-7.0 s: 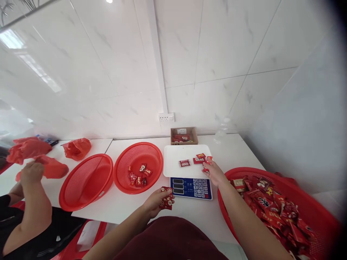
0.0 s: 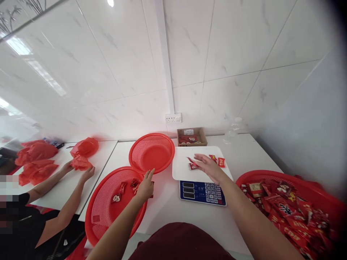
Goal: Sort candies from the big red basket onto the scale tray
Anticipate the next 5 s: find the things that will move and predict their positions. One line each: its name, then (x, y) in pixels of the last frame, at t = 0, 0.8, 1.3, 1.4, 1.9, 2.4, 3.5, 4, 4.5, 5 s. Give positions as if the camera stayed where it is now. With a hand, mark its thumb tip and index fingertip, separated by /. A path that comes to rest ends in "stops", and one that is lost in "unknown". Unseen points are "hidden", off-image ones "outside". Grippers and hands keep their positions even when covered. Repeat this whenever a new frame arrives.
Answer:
dark red candy packets with white circles: (151, 190) (141, 191) (166, 212) (168, 212) (167, 219) (178, 210) (187, 206) (186, 202) (183, 199) (187, 203)
red candy packet with white lettering: (193, 166) (195, 164) (158, 162) stops
red candy packet with round logo: (191, 160) (160, 151) stops
bunch of small red and orange candies: (217, 160) (217, 160) (211, 165) (210, 166) (185, 155) (164, 169) stops
left hand: (150, 183)/(153, 170) (139, 181)/(145, 176) (163, 206)/(167, 196) (166, 207)/(169, 197) (168, 214)/(168, 202) (183, 207)/(180, 209) (192, 198)/(189, 204) (189, 192)/(189, 197) (188, 200)/(186, 199) (192, 203)/(189, 202)
right hand: (197, 162)/(195, 157) (194, 166)/(192, 160) (205, 166)/(204, 162) (205, 167)/(205, 163) (184, 150)/(185, 146) (228, 175)/(225, 169) (260, 220)/(258, 211) stops

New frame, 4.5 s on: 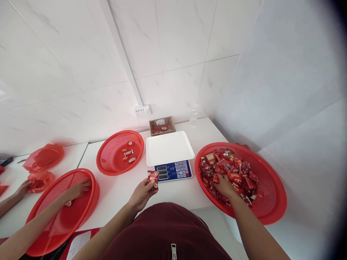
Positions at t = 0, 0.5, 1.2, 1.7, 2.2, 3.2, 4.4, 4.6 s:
dark red candy packets with white circles: (152, 180) (155, 182) (152, 183) (135, 175) (127, 187) (124, 193) (147, 183) (146, 183)
left hand: (156, 179)/(156, 180) (158, 180)/(157, 181) (153, 174)/(154, 176) (139, 169)/(131, 164) (133, 183)/(128, 178) (132, 189)/(127, 184) (152, 177)/(151, 181) (152, 178)/(151, 181)
right hand: (214, 181)/(214, 175) (214, 181)/(214, 174) (205, 178)/(205, 170) (217, 184)/(217, 185) (212, 175)/(211, 168) (207, 171)/(210, 171) (220, 184)/(216, 181) (225, 180)/(222, 178)

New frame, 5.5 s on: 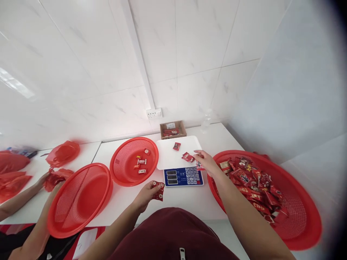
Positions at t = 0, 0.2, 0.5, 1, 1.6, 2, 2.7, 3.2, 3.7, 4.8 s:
dark red candy packets with white circles: (158, 191) (157, 192) (152, 183) (148, 181) (156, 188) (156, 188) (154, 192) (159, 190) (155, 190) (159, 188)
bright red candy packet with white edges: (200, 165) (186, 155) (181, 157) stops
red and white candy packets: hidden hidden hidden hidden hidden hidden (217, 171) (227, 168) (193, 153) (184, 149)
left hand: (163, 184)/(161, 187) (162, 185)/(160, 188) (156, 176)/(155, 178) (153, 174)/(152, 175) (160, 179)/(160, 183) (160, 179)/(160, 185) (156, 181)/(157, 186) (165, 186)/(163, 184) (160, 184)/(159, 184) (162, 185)/(161, 182)
right hand: (194, 154)/(194, 152) (190, 149)/(193, 144) (185, 162)/(183, 155) (226, 189)/(225, 184) (224, 187)/(223, 183) (216, 181)/(214, 176) (212, 173)/(212, 169) (220, 169)/(222, 170) (194, 152)/(196, 147) (198, 160)/(198, 154)

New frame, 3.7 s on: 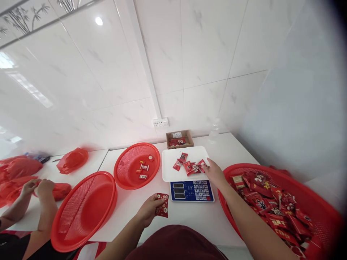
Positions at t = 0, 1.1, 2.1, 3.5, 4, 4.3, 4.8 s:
red plastic basket: (84, 211) (84, 211) (84, 211) (82, 197) (110, 165) (119, 161) (134, 157)
red plastic basket: (137, 165) (137, 165) (137, 165) (136, 205) (124, 221) (100, 220) (100, 220)
red and white candy packets: (202, 165) (191, 159) stops
left hand: (167, 198)/(165, 198) (169, 200)/(168, 197) (158, 190)/(158, 193) (115, 196)/(108, 200) (114, 187)/(116, 180) unknown
right hand: (202, 165)/(204, 159) (207, 173)/(207, 167) (237, 220)/(235, 211) stops

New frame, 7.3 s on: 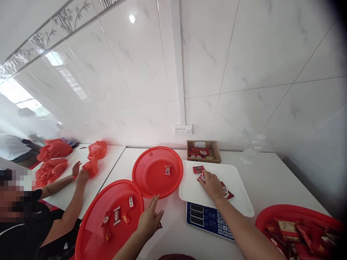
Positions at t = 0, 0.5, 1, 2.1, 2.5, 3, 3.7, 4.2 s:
red plastic basket: (158, 172) (158, 172) (158, 172) (158, 172) (158, 172) (157, 171) (154, 184) (153, 185)
red plastic basket: (110, 222) (110, 222) (110, 222) (110, 222) (91, 227) (94, 219) stops
dark red candy packets with white circles: (159, 224) (157, 221) (157, 221) hidden hidden (156, 210) (154, 234) (141, 232)
red candy packet with white label: (202, 178) (171, 171) (151, 191) stops
red and white candy packets: (206, 177) (173, 173) (160, 180) stops
left hand: (160, 211)/(158, 196) (158, 210)/(158, 197) (158, 210)/(158, 196) (147, 237)/(152, 225) (124, 214)/(129, 211) (159, 203)/(160, 190) (158, 223)/(160, 206) (147, 225)/(153, 210)
right hand: (200, 178)/(202, 172) (177, 161)/(181, 153) (202, 179)/(205, 169) (187, 176)/(185, 170) (284, 243)/(278, 236) outside/(286, 254) outside/(284, 254) outside/(267, 256)

